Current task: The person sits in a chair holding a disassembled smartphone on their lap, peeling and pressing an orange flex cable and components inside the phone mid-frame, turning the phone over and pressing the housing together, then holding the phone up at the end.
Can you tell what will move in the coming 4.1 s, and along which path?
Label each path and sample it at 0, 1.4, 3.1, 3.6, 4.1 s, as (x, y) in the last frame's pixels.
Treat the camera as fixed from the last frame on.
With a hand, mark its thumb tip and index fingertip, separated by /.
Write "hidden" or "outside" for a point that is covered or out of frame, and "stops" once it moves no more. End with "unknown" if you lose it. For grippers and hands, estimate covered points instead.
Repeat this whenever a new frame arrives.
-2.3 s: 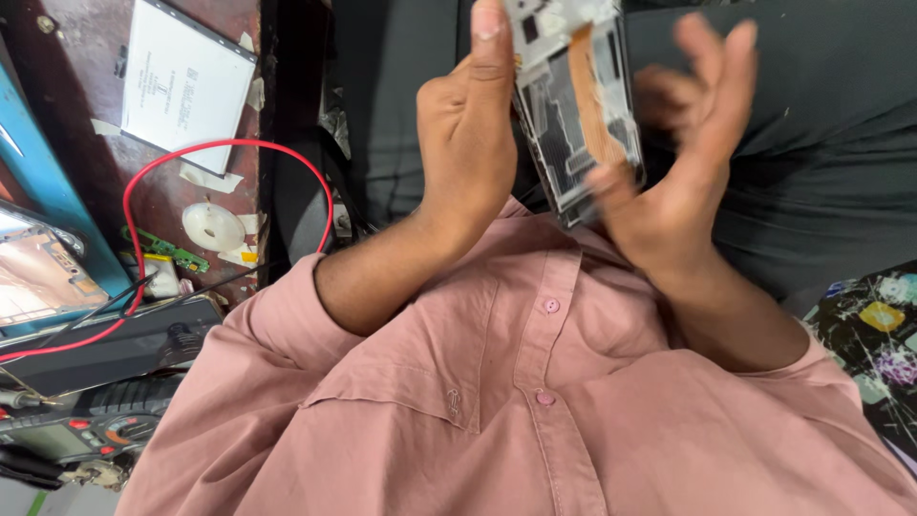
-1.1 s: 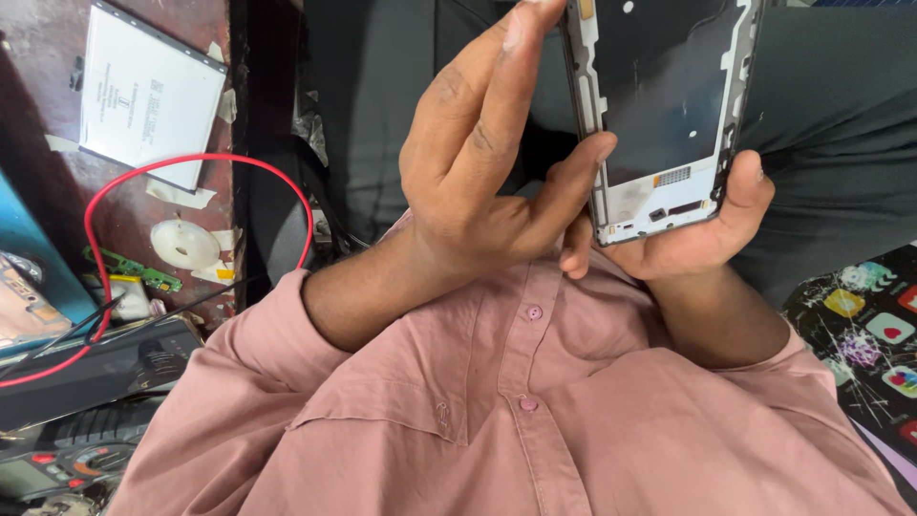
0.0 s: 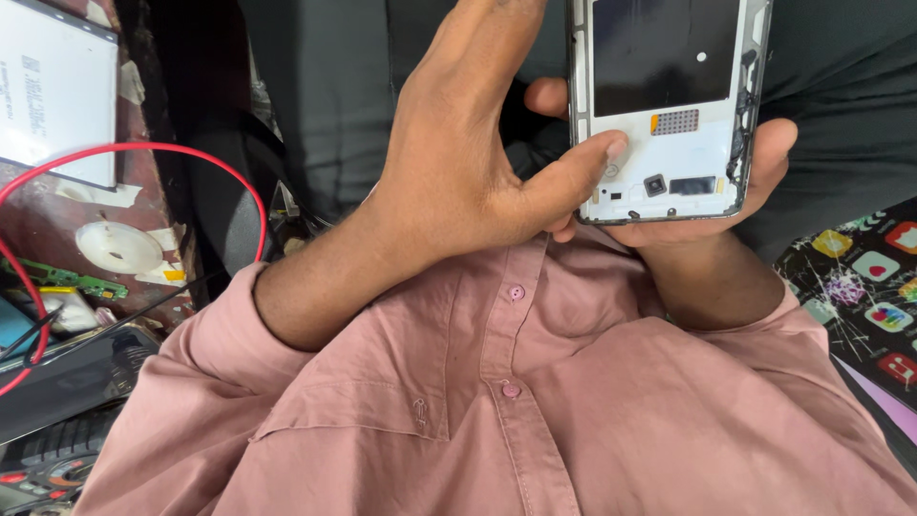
disassembled smartphone mid-frame with orange flex cable: (665, 60) (726, 23) outside (713, 8) outside
left hand: (579, 154)/outside (586, 172)/(635, 145) unknown
right hand: (809, 125)/(635, 27) (832, 119)/(711, 22) (848, 61)/outside (853, 50)/outside (658, 21)/outside

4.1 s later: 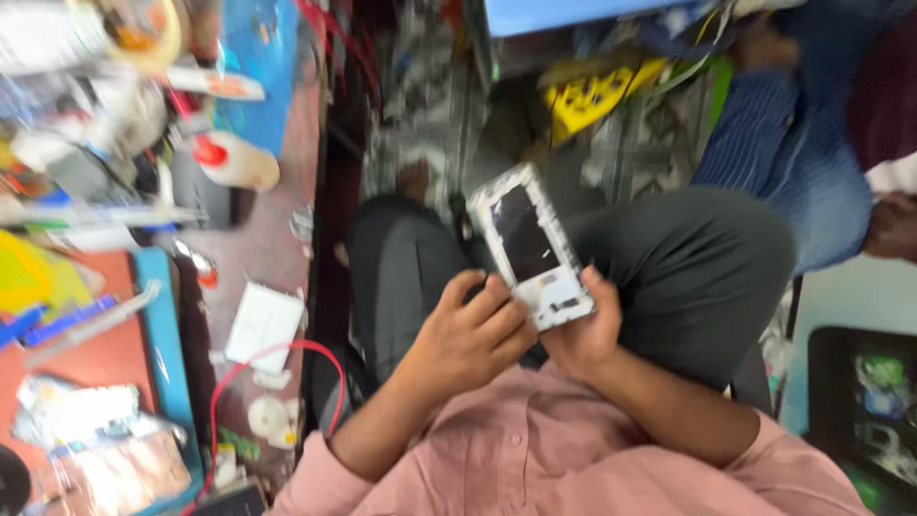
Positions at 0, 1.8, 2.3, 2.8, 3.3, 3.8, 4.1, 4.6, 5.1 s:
disassembled smartphone mid-frame with orange flex cable: (530, 244) (589, 275) (572, 285) (567, 288) (565, 271) (575, 280) (580, 283) (573, 293) (595, 299)
right hand: (596, 271)/(544, 258) (665, 280)/(566, 290) (658, 289)/(556, 298) (676, 283)/(544, 303) (650, 293)/(556, 290) (676, 288)/(565, 284) (687, 291)/(565, 291) (679, 302)/(567, 298) (684, 341)/(574, 316)

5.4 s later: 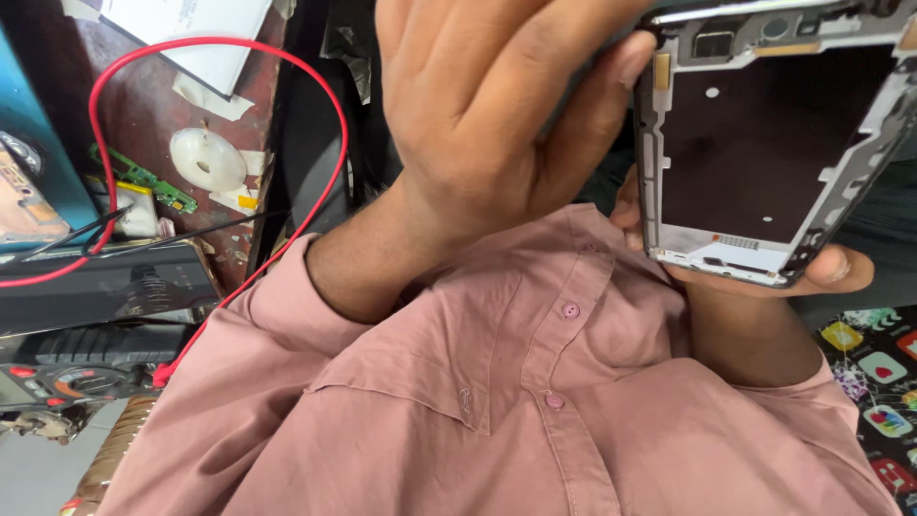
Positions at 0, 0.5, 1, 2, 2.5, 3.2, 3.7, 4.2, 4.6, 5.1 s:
disassembled smartphone mid-frame with orange flex cable: (759, 151) (750, 142) (722, 151) (750, 139) (736, 134) (729, 131) (734, 121) (718, 90) (731, 81) (776, 38)
left hand: (604, 48)/outside (590, 46)/outside (529, 52)/(510, 75) (649, 240)/(658, 92) (630, 220)/(643, 97) (646, 223)/(645, 105) (636, 192)/(636, 104) (630, 211)/(638, 53) (644, 155)/(648, 126) (662, 164)/(659, 151)
right hand: (822, 235)/(727, 111) (840, 238)/(736, 143) (868, 218)/(731, 150) (859, 199)/(710, 112) (843, 189)/(708, 124) (845, 180)/(709, 130) (844, 165)/(696, 122) (822, 164)/(673, 75) (772, 196)/(667, 77) (648, 199)/(740, 53)

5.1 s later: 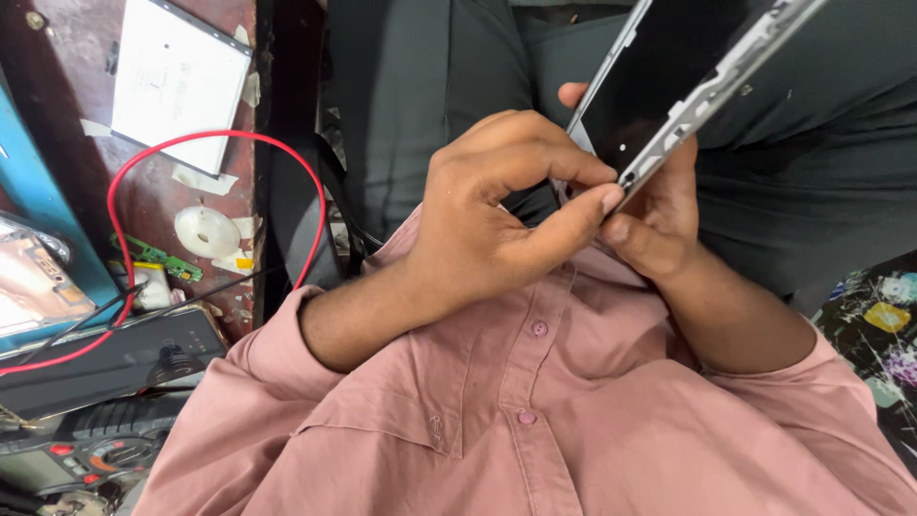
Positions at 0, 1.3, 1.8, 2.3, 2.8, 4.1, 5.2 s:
disassembled smartphone mid-frame with orange flex cable: (681, 72) (643, 35) (629, 39) (548, 39) (543, 86) (534, 96) (534, 91)
left hand: (605, 192)/(599, 181) (576, 174)/(566, 160) (604, 194)/(536, 184) (547, 171)/(545, 92) (505, 139)/(501, 77) (517, 146)/(502, 73) (534, 164)/(508, 69)
right hand: (612, 223)/(664, 84) (646, 124)/(633, 46) (608, 124)/(624, 41) (499, 156)/(546, 40) (494, 195)/(583, 50) (520, 163)/(565, 46) (510, 164)/(560, 49)

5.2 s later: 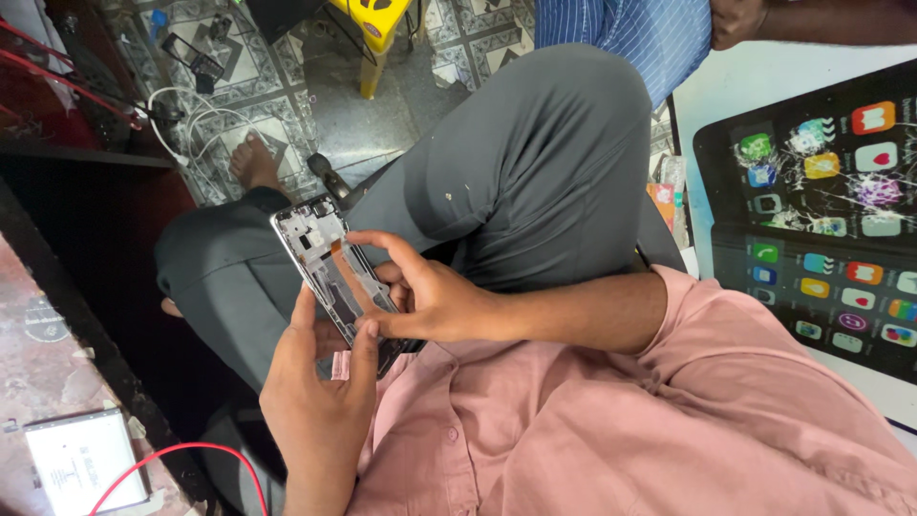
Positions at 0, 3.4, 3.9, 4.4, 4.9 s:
disassembled smartphone mid-frame with orange flex cable: (341, 278) (583, 181) (597, 186) (573, 191) (572, 200)
left hand: (371, 324)/(306, 286) (615, 204)/(606, 106) (601, 224)/(611, 151) (592, 223)/(588, 167) (590, 231)/(582, 179)
right hand: (365, 330)/(348, 236) (594, 137)/(613, 98) (619, 144)/(622, 93) (595, 172)/(619, 134) (598, 178)/(622, 131)

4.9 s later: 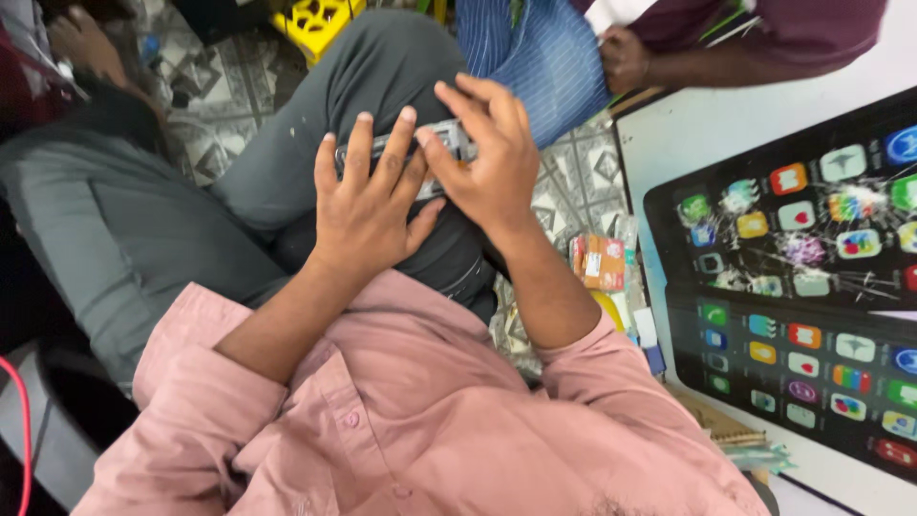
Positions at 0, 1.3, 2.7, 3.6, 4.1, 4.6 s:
disassembled smartphone mid-frame with orange flex cable: (408, 158) (417, 151) (432, 156) (423, 156) (427, 151) (425, 148)
left hand: (438, 199)/(421, 142) (438, 192)/(421, 129) (440, 195)/(431, 129) (434, 194)/(424, 127) (439, 188)/(424, 121) (438, 184)/(422, 119)
right hand: (426, 134)/(440, 89) (427, 121)/(441, 79) (488, 117)/(521, 92) (480, 129)/(467, 135) (496, 112)/(478, 129) (494, 108)/(476, 125)

